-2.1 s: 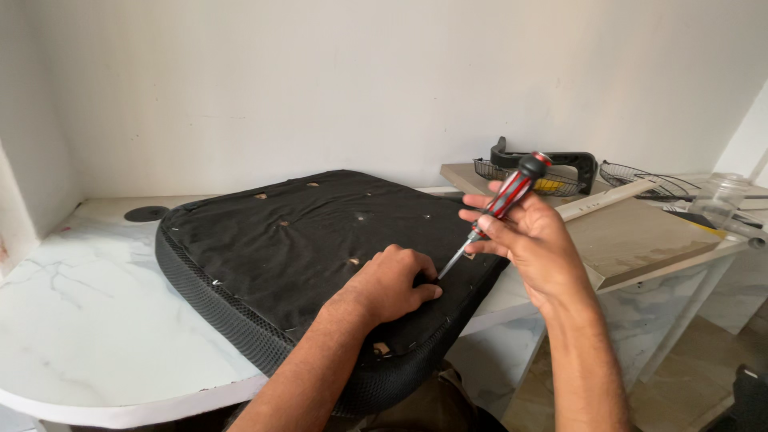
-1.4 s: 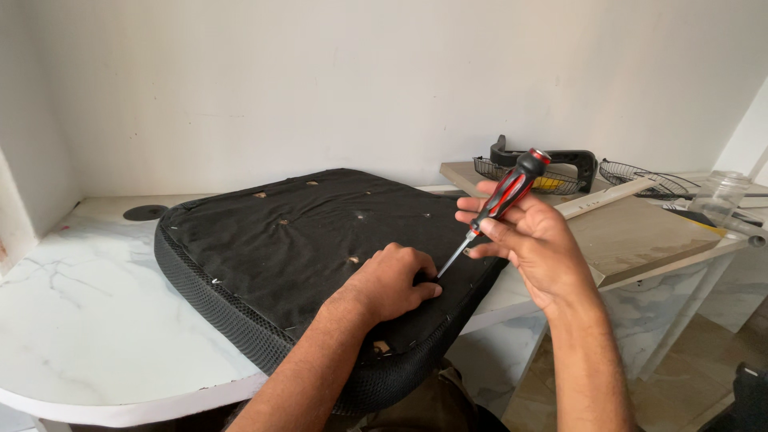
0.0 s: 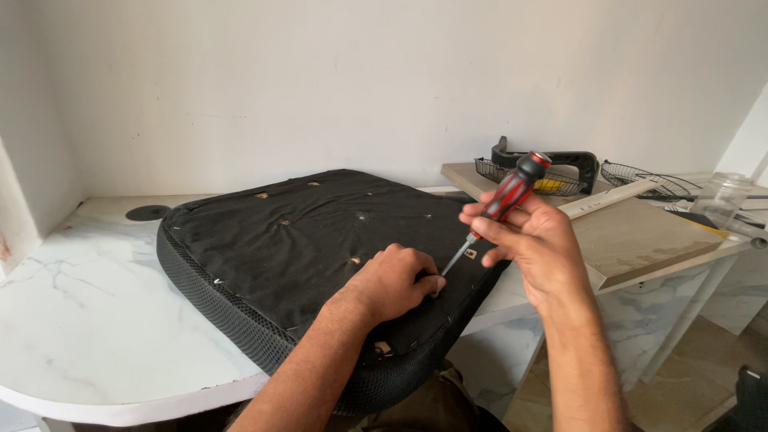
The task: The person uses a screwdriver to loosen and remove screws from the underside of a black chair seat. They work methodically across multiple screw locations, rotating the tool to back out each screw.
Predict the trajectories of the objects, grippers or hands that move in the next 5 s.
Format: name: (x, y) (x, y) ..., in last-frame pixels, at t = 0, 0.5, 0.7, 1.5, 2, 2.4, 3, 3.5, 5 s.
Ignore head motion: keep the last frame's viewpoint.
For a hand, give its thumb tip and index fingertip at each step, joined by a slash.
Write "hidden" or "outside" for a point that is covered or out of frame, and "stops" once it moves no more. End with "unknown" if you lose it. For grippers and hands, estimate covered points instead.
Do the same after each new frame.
right hand: (471, 221)/(479, 197) (483, 218)/(497, 189) (475, 221)/(489, 200) (484, 214)/(500, 193) (475, 222)/(478, 199) (475, 225)/(484, 202) (469, 223)/(478, 197) (478, 221)/(492, 190) (475, 215)/(487, 199)

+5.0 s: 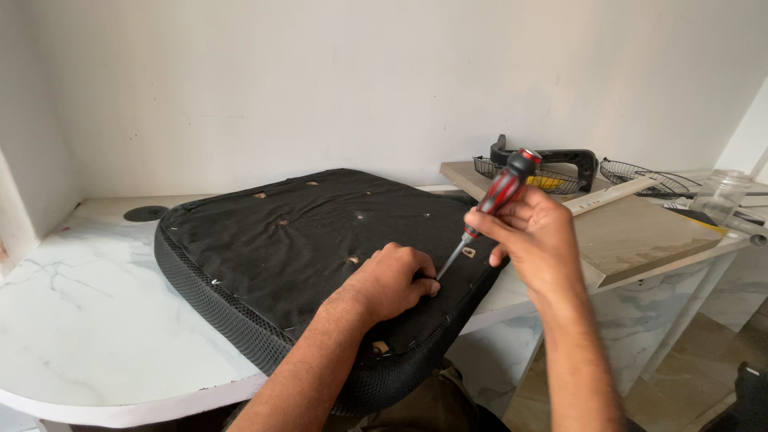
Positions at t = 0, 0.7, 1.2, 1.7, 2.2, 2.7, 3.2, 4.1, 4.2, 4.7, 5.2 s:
red and black screwdriver: (491, 208) (468, 199) (478, 198) (475, 199) (481, 202) (478, 202) (484, 205) (481, 206) stops
right hand: (474, 214)/(487, 197) (446, 220)/(452, 197) (456, 213)/(461, 186) (455, 221)/(466, 203) (466, 215)/(465, 191) (461, 220)/(471, 197) (471, 212)/(470, 192) (461, 223)/(461, 198) (464, 214)/(472, 194) (473, 226)/(467, 194) (464, 220)/(471, 202)

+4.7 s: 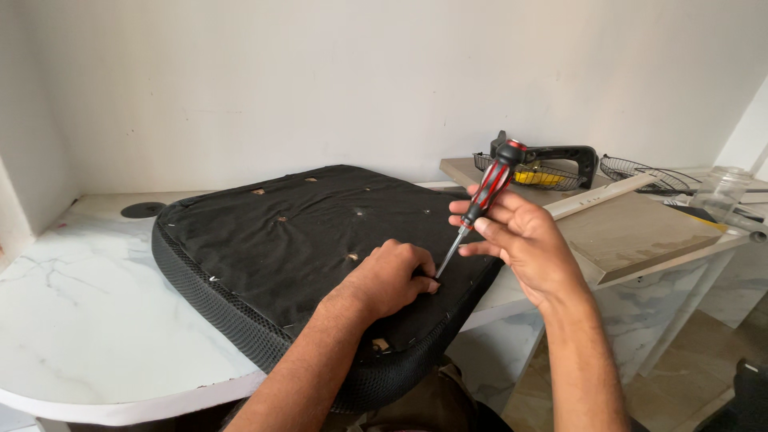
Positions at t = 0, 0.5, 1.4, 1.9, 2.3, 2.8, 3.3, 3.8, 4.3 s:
red and black screwdriver: (482, 202) (480, 201) (474, 196) (480, 197) (470, 194) (487, 206) (539, 251) (525, 254) (513, 253)
left hand: (436, 290)/(433, 280) (429, 284)/(433, 277) (430, 286)/(431, 280) (436, 288)/(430, 280) (436, 288)/(430, 283) (436, 288)/(430, 280) (433, 286)/(429, 280) (434, 287)/(429, 282) (431, 323)/(420, 308)
right hand: (474, 224)/(468, 191) (465, 217)/(472, 200) (451, 209)/(468, 201) (457, 205)/(476, 198) (462, 210)/(451, 200) (471, 217)/(463, 210) (551, 268)/(547, 252) (526, 271)/(517, 247) (522, 342)/(534, 337)

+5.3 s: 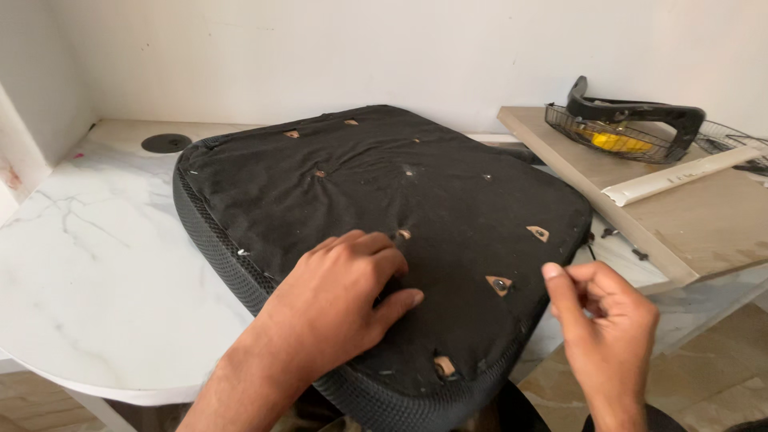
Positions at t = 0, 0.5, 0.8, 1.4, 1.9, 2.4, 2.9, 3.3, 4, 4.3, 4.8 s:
left hand: (415, 299)/(394, 281) (426, 267)/(412, 219) (435, 270)/(410, 220) (413, 301)/(394, 239) (406, 284)/(390, 227) (410, 287)/(389, 240) (404, 273)/(385, 237) (399, 252)/(384, 225) (395, 269)/(378, 240) (391, 262)/(377, 236) (393, 267)/(368, 233)
right hand: (551, 274)/(553, 286) (455, 242)/(459, 216) (460, 237)/(463, 214) (453, 248)/(458, 230) (434, 266)/(437, 237) (429, 281)/(435, 245) (430, 260)/(436, 227) (432, 248)/(438, 217) (436, 263)/(438, 234) (437, 261)/(436, 233) (441, 258)/(436, 234)

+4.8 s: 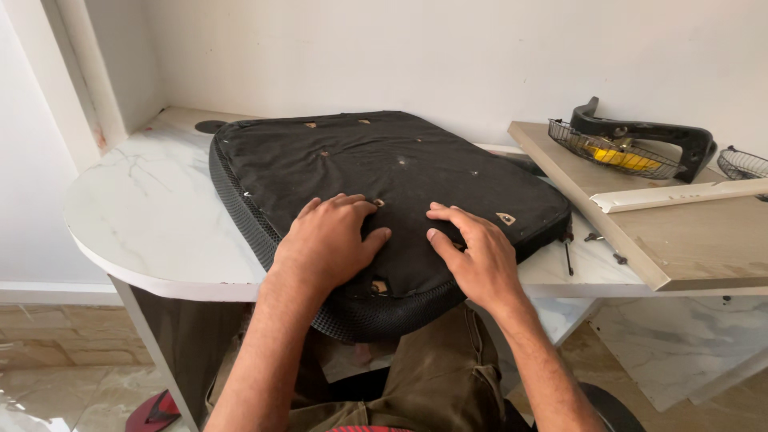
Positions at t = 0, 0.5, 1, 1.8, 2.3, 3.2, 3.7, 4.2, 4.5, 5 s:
red and black screwdriver: (568, 244) (568, 244) (565, 233) (591, 210) (580, 136) (543, 140) (554, 145) (543, 142) (549, 142) (552, 145)
black chair seat: (382, 204) (381, 202) (372, 204) (362, 207) (365, 199) (368, 204) (368, 204) (370, 205) (376, 204) (369, 206)
small black screw: (506, 218) (506, 218) (506, 218) (506, 218) (506, 218) (480, 221) (490, 222) hidden hidden hidden
left hand: (387, 233)/(372, 206) (446, 294)/(441, 229) (399, 296)/(409, 224) (478, 253)/(447, 233) (462, 213)/(473, 217) (467, 220)/(478, 219) (481, 226)/(484, 225) (497, 269)/(480, 233) (488, 278)/(483, 232) (475, 258)/(479, 222)
right hand: (433, 234)/(433, 215) (460, 232)/(447, 221) (568, 235)/(585, 229) (587, 199)/(581, 211) (569, 149)/(567, 133) (529, 158)/(538, 133) (541, 154)/(541, 129) (529, 160)/(527, 142) (531, 161)/(529, 144) (531, 165)/(530, 148)

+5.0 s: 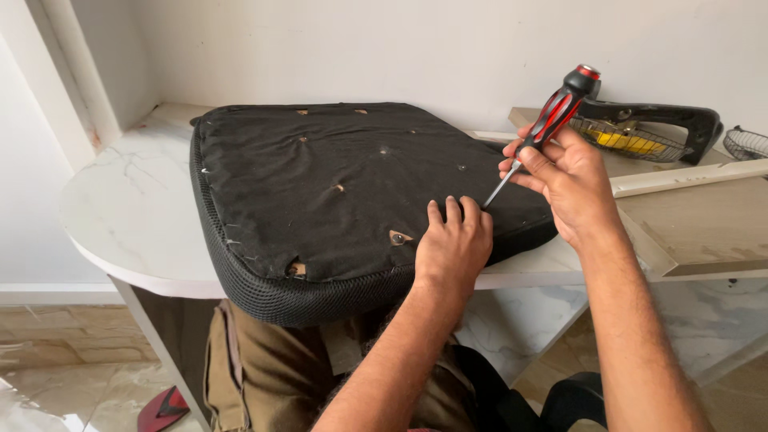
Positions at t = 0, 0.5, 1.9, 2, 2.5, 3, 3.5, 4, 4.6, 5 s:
red and black screwdriver: (542, 132) (558, 148) (544, 158) (546, 161) (529, 165) (545, 172) (552, 176) (547, 170) (545, 171) (558, 175)
black chair seat: (360, 199) (353, 197) (342, 224) (345, 225) (338, 235) stops
left hand: (469, 250)/(472, 214) (470, 313)/(470, 210) (451, 319)/(467, 226) (451, 315)/(465, 225) (479, 325)/(461, 241) (483, 336)/(465, 240) (483, 326)/(465, 253) (467, 280)/(468, 266) (458, 276)/(462, 265) (458, 277)/(462, 264)
right hand: (522, 154)/(521, 136) (536, 161)/(537, 148) (524, 177)/(522, 158) (524, 177)/(524, 159) (513, 183)/(514, 166) (527, 186)/(525, 167) (541, 188)/(522, 156) (531, 190)/(522, 163) (518, 194)/(524, 167) (521, 186)/(530, 161)

